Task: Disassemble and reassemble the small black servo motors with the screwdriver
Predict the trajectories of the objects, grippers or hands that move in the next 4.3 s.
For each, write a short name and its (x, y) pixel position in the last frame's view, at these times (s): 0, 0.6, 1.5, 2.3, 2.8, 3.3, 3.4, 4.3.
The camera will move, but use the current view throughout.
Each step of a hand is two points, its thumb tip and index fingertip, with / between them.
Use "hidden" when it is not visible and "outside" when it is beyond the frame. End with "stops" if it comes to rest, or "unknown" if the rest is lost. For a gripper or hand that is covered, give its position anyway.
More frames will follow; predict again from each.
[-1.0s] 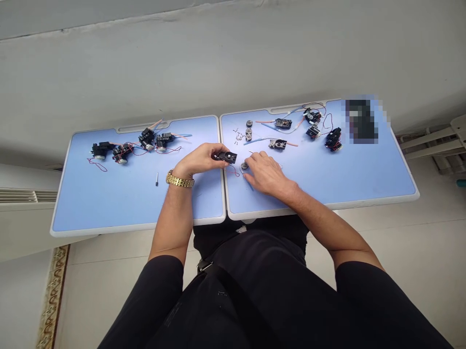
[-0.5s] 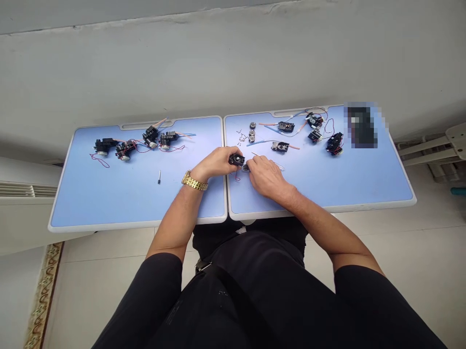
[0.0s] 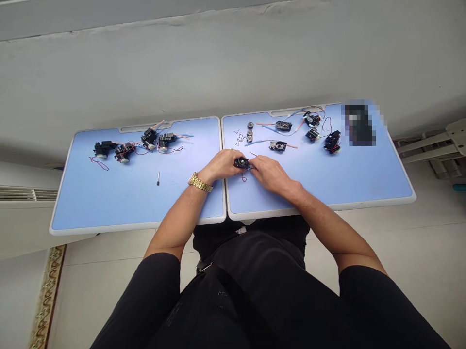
left hand: (243, 169)/(244, 166) (248, 164)/(248, 159) (250, 160)/(246, 153) (249, 160)/(245, 153) (252, 161)/(246, 154) (252, 164)/(250, 157) stops
right hand: (254, 170)/(249, 169) (255, 166)/(250, 160) (248, 154)/(252, 163) (257, 154)/(251, 144) (253, 158)/(254, 157) (250, 160)/(259, 167) (250, 161)/(260, 167) (252, 165)/(246, 154)

